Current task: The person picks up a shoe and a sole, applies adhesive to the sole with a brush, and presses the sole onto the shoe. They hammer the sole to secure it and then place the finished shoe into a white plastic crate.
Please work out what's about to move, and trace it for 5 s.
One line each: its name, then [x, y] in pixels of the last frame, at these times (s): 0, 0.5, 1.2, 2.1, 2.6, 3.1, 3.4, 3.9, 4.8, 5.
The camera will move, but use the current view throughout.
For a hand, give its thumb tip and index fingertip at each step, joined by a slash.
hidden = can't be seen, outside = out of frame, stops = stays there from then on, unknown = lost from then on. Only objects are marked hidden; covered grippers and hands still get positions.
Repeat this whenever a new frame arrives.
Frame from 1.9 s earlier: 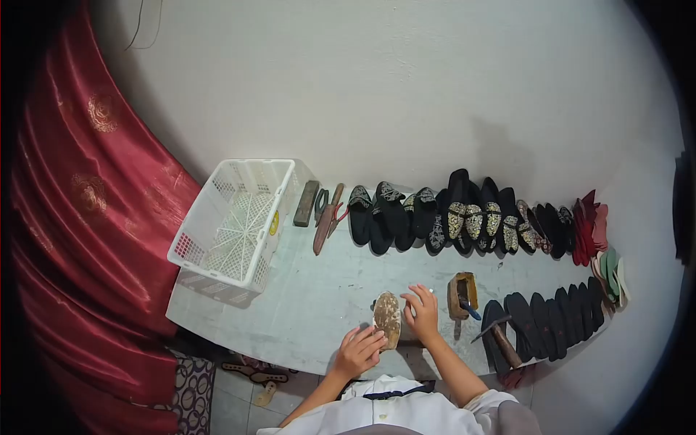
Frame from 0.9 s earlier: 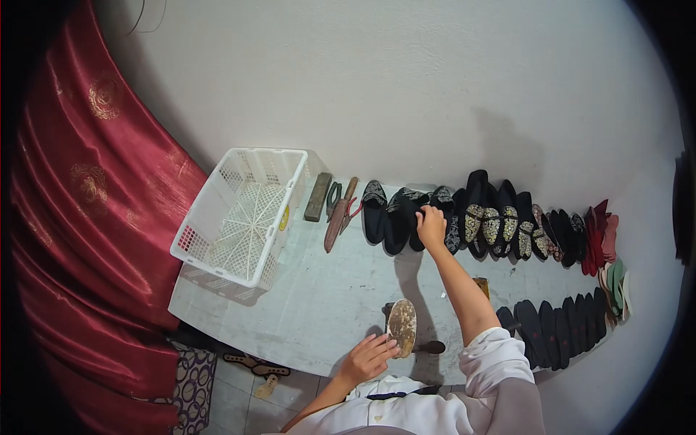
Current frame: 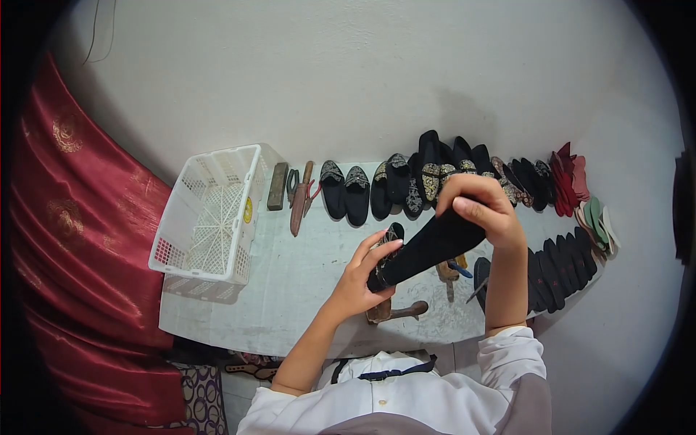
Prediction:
black loafer with patterned toe: [426, 246] [398, 247] [382, 302] [384, 308] stops
left hand: [397, 288]/[397, 242] [391, 293]/[379, 257] [365, 328]/[365, 321] stops
right hand: [458, 206]/[446, 206] [391, 254]/[399, 218] [381, 274]/[384, 275] [385, 283]/[391, 281] [387, 284]/[387, 286] [390, 282]/[386, 289] [393, 285]/[386, 291] [396, 284]/[383, 287] [392, 283]/[392, 284] [395, 283]/[395, 283]

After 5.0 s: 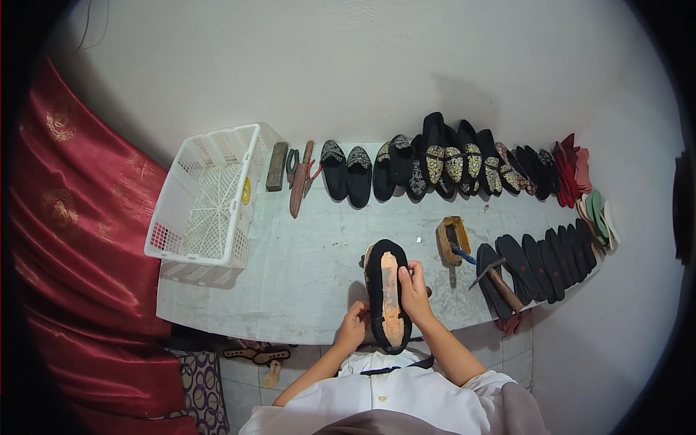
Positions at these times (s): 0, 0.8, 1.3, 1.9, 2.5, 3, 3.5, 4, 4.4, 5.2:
left hand: [368, 317]/[373, 309] [365, 304]/[367, 301] [363, 308]/[366, 298] [361, 305]/[365, 294] [376, 309]/[383, 308] [379, 309]/[379, 307] [372, 314]/[366, 309] [372, 293]/[361, 281] [379, 279]/[364, 267] [384, 278]/[362, 261]
right hand: [400, 268]/[400, 267] [388, 244]/[386, 256] [397, 248]/[387, 258] [400, 273]/[384, 275] [398, 269]/[389, 272] [389, 285]/[404, 254] [376, 295]/[378, 266] [387, 294]/[383, 269] [400, 293]/[394, 270] [497, 292]/[509, 285]

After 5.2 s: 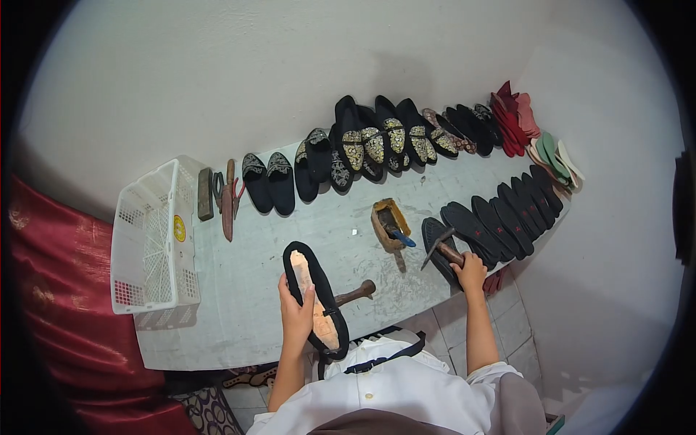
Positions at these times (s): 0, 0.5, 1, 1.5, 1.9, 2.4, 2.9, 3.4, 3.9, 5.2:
wooden-handled hammer: [449, 252] [457, 238] [431, 198] [424, 199] [423, 213] stops
black rubber sole: [473, 231] [473, 231] [473, 231] [473, 231] [475, 232] [471, 230] [474, 232] [484, 226] [454, 202] [310, 270]
left hand: [310, 287]/[287, 274] [306, 288]/[285, 273] [307, 290]/[288, 276] [308, 290]/[288, 276] [307, 290]/[287, 277] [308, 290]/[287, 276] [309, 290]/[289, 276] [308, 289]/[288, 274] [282, 289]/[263, 276] [259, 289]/[276, 284]
right hand: [452, 267]/[465, 256] [459, 247]/[470, 243] [432, 210]/[439, 199] [426, 209]/[432, 197] [462, 211]/[468, 201] [474, 233]/[488, 221] [475, 246]/[488, 229] [490, 239]/[506, 221] [483, 223]/[491, 191] [373, 218]/[326, 228]

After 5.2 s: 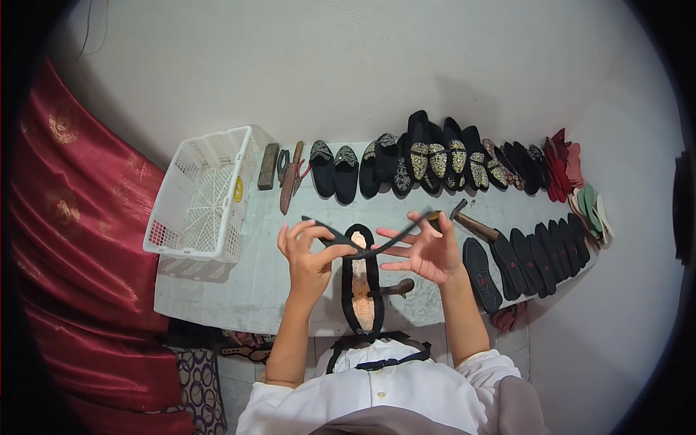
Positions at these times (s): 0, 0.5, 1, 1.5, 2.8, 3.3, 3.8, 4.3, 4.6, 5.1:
black rubber sole: [368, 251] [369, 270] [337, 283] [309, 279] [323, 264] [326, 260] [331, 257] [337, 253] [339, 249] [343, 247]
blue-handled glue brush: [444, 244] [444, 244] [445, 245] [446, 247] [454, 223] [456, 224] [455, 221] [452, 218] [440, 192] [365, 223]
left hand: [328, 251]/[349, 248] [361, 250]/[343, 224] [301, 275]/[351, 265] [273, 281]/[320, 267] [290, 262]/[343, 251] [293, 259]/[347, 247] [297, 256]/[353, 249] [304, 251]/[349, 241] [300, 245]/[352, 237] [306, 245]/[351, 233]
right hand: [446, 210]/[402, 211] [379, 277]/[371, 258] [428, 247]/[447, 219] [446, 261]/[453, 247] [455, 224]/[457, 219] [458, 222]/[460, 219] [464, 223]/[465, 218] [461, 220]/[460, 211] [447, 213]/[453, 199] [362, 257]/[365, 233]

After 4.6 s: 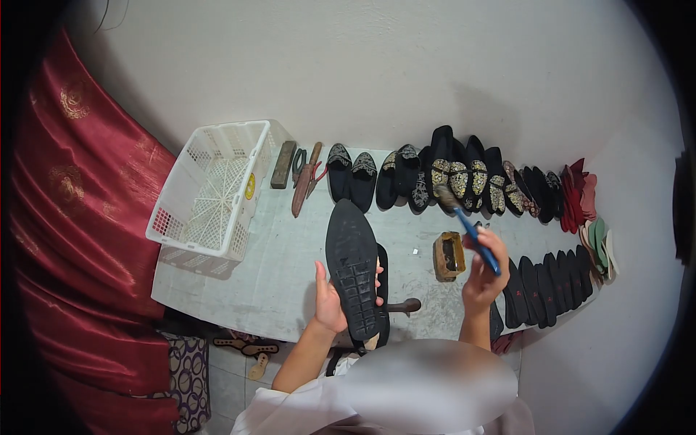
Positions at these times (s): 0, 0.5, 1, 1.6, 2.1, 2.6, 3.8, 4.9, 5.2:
black rubber sole: [353, 270] [359, 270] [361, 272] [370, 276] [366, 274] [364, 276] [354, 271] [354, 275] [341, 270]
blue-handled glue brush: [468, 226] [389, 259] [398, 274] [416, 260] [408, 246] [399, 255] [365, 305] [395, 260] [381, 284]
left hand: [314, 262]/[369, 260] [320, 264]/[369, 257] [324, 267]/[374, 263] [335, 269]/[383, 267] [329, 268]/[380, 265] [323, 266]/[381, 270] [312, 262]/[370, 260] [312, 267]/[374, 271] [300, 261]/[359, 260]
right hand: [473, 252]/[481, 237] [385, 295]/[393, 273] [403, 309]/[411, 282] [414, 286]/[430, 268] [401, 282]/[416, 259] [396, 286]/[405, 265] [365, 339]/[365, 331] [395, 302]/[406, 275] [379, 310]/[387, 295]

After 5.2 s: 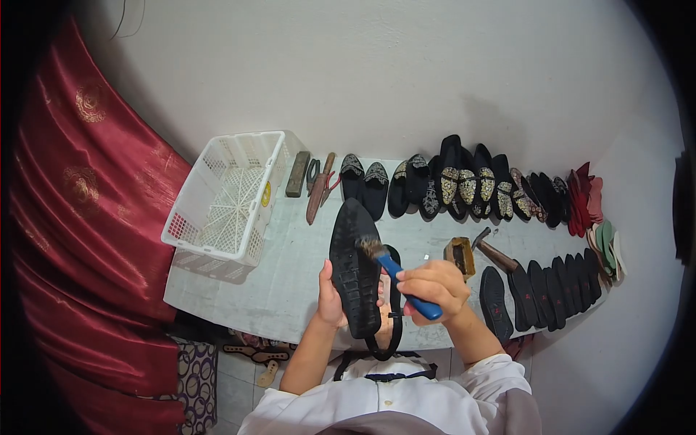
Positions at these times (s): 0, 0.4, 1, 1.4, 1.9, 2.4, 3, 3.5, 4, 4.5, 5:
black rubber sole: [357, 268] [362, 268] [348, 258] [345, 256] [341, 255] [346, 254] [346, 262] [355, 276] [345, 281] [352, 279] [354, 273]
blue-handled glue brush: [396, 274] [395, 245] [387, 267] [379, 264] [374, 260] [376, 240] [387, 266] [388, 311] [387, 334] [381, 335] [378, 326]
left hand: [319, 259]/[374, 258] [325, 260]/[380, 265] [311, 249]/[366, 252] [306, 247]/[361, 250] [305, 246]/[357, 249] [310, 246]/[364, 250] [311, 255]/[365, 253] [317, 270]/[370, 260] [306, 275]/[369, 268] [312, 278]/[375, 269] [313, 267]/[376, 261]
right hand: [395, 299]/[402, 284] [392, 274]/[404, 258] [392, 292]/[396, 279] [379, 295]/[388, 276] [372, 293]/[382, 271] [372, 274]/[383, 254] [394, 302]/[399, 278] [386, 342]/[390, 323] [386, 366]/[389, 351] [376, 376]/[381, 355] [377, 366]/[380, 343]

